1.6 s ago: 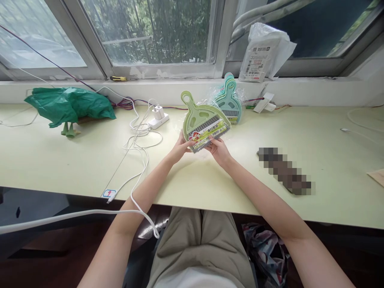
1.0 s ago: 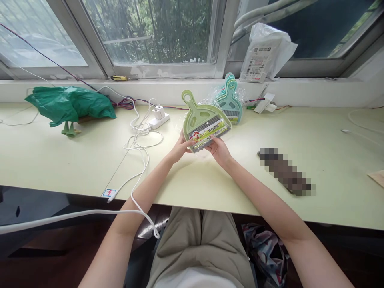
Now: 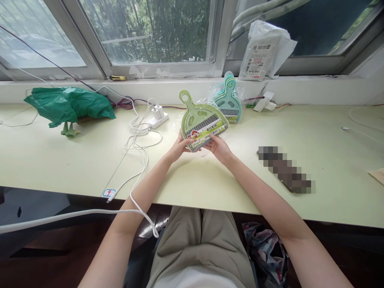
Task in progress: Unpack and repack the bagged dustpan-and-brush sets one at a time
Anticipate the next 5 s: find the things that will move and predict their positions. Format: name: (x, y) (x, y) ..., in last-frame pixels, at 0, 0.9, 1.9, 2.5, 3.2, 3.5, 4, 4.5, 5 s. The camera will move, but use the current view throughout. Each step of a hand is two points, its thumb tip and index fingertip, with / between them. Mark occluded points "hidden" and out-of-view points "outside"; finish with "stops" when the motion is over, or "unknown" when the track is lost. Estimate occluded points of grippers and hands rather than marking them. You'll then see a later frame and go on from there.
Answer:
bagged green dustpan-and-brush set: (202, 123) (201, 123) (202, 123) (202, 124) (193, 124) (192, 127) (195, 133) (198, 130) (199, 130)
left hand: (194, 141)/(191, 127) (193, 141)/(190, 128) (194, 141)/(190, 125) (194, 142)/(190, 126) (185, 138)/(185, 127) (181, 137)/(185, 134) (187, 141)/(190, 137) (192, 146)/(192, 136) (192, 147)/(193, 138)
right hand: (209, 133)/(205, 133) (208, 135)/(205, 135) (205, 138)/(203, 136) (206, 138)/(204, 136) (220, 132)/(215, 131) (214, 137)/(214, 121) (214, 135)/(210, 135) (214, 135)/(213, 135) (215, 136)/(218, 124)

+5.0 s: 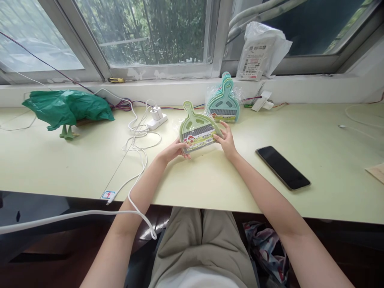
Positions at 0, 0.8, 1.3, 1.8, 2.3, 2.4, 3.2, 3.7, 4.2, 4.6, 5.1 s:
bagged green dustpan-and-brush set: (197, 130) (200, 129) (199, 130) (198, 129) (198, 130) (198, 129) (198, 130) (197, 132) (197, 133) (191, 127) (179, 114)
left hand: (190, 148)/(192, 138) (190, 142)/(190, 138) (192, 141)/(190, 137) (193, 141)/(188, 136) (188, 142)/(188, 136) (187, 142)/(187, 136) (184, 142)/(187, 137) (187, 142)/(189, 138) (187, 141)/(177, 130) (176, 136)/(172, 128) (178, 140)/(179, 137)
right hand: (213, 136)/(216, 124) (214, 139)/(216, 133) (212, 139)/(216, 134) (206, 140)/(213, 132) (213, 140)/(214, 132) (213, 141)/(214, 132) (212, 139)/(213, 132) (213, 140)/(213, 132) (211, 141)/(211, 134) (204, 136)/(205, 130) (192, 121)/(195, 117)

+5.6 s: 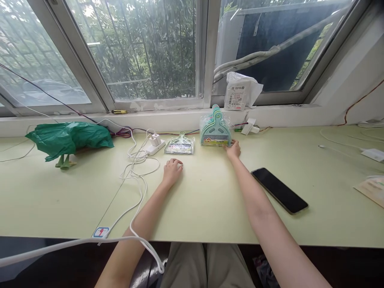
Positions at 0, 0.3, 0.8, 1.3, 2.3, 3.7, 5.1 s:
light teal dustpan: (215, 130) (214, 132) (197, 157) (192, 158) (199, 158) (200, 163) (197, 168)
teal hand brush with blue bristles: (215, 130) (214, 132) (197, 156) (191, 156) (198, 157) (199, 162) (196, 166)
yellow-green printed label card: (215, 142) (213, 144) (199, 169) (196, 168) (209, 162) (210, 164) (252, 152)
clear plastic bag: (215, 129) (214, 130) (197, 156) (192, 156) (196, 157) (158, 147) (139, 167)
left hand: (180, 166)/(182, 165) (180, 166)/(182, 165) (187, 163)/(186, 157) (185, 161)/(184, 157) (188, 163)/(192, 167) (154, 155)/(157, 155) (188, 164)/(189, 164)
right hand: (224, 146)/(231, 141) (223, 146)/(224, 146) (209, 163)/(207, 161) (201, 169)/(196, 166) (210, 159)/(213, 154) (213, 161)/(212, 155) (249, 155)/(246, 149)

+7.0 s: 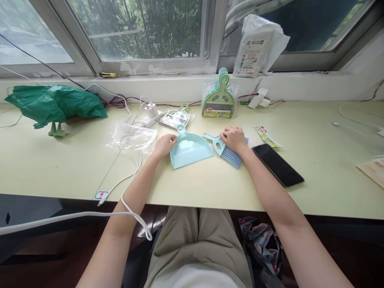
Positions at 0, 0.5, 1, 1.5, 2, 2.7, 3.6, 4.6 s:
light teal dustpan: (189, 149) (189, 149) (189, 149) (189, 149) (192, 145) (211, 152) (213, 150) (205, 145)
teal hand brush with blue bristles: (224, 150) (224, 148) (226, 146) (223, 148) (226, 145) (210, 152) (210, 151) (203, 141)
left hand: (178, 140)/(178, 142) (174, 136)/(176, 138) (168, 133)/(172, 135) (176, 135)/(173, 140) (175, 141)/(173, 147) (193, 152)/(196, 147) (188, 149)/(193, 149) (198, 144)/(201, 137)
right hand: (221, 133)/(222, 138) (223, 132)/(223, 137) (242, 121)/(234, 129) (219, 137)/(223, 139) (221, 140)/(223, 138) (203, 146)/(204, 145) (201, 149)/(203, 147) (203, 134)/(205, 136)

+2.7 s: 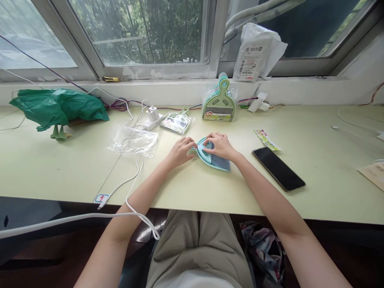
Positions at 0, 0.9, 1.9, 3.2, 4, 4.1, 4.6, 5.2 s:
light teal dustpan: (211, 155) (213, 153) (205, 148) (188, 136) (194, 135) stops
teal hand brush with blue bristles: (210, 155) (211, 154) (203, 144) (186, 134) (193, 132) stops
yellow-green printed label card: (267, 141) (267, 141) (267, 141) (231, 137) (202, 141) stops
left hand: (194, 155)/(196, 150) (188, 152)/(194, 152) (199, 147)/(201, 140) (183, 140)/(180, 133) (190, 143)/(188, 130) (190, 146)/(188, 130) stops
right hand: (203, 149)/(205, 147) (202, 152)/(203, 150) (203, 137)/(205, 139) (225, 137)/(230, 132) (190, 147)/(193, 131) (191, 147)/(193, 131) (202, 137)/(206, 130) (199, 140)/(199, 139)

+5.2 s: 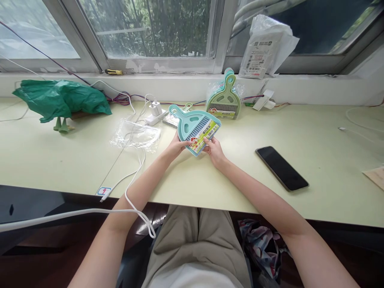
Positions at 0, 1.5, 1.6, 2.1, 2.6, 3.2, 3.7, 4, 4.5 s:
teal hand brush with blue bristles: (195, 126) (196, 127) (196, 127) (197, 127) (200, 127) (194, 135) (200, 131) (193, 136) (198, 130)
clear plastic bag: (136, 135) (135, 135) (134, 134) (159, 117) (173, 131) (159, 121) (162, 121) (172, 123) (181, 118)
left hand: (194, 143)/(190, 127) (168, 132)/(167, 128) (160, 137)/(160, 134) (167, 134)/(177, 133) (176, 137)/(177, 133) (161, 132)/(163, 128) (165, 131)/(167, 127) (177, 133)/(178, 130) (187, 136)/(190, 129)

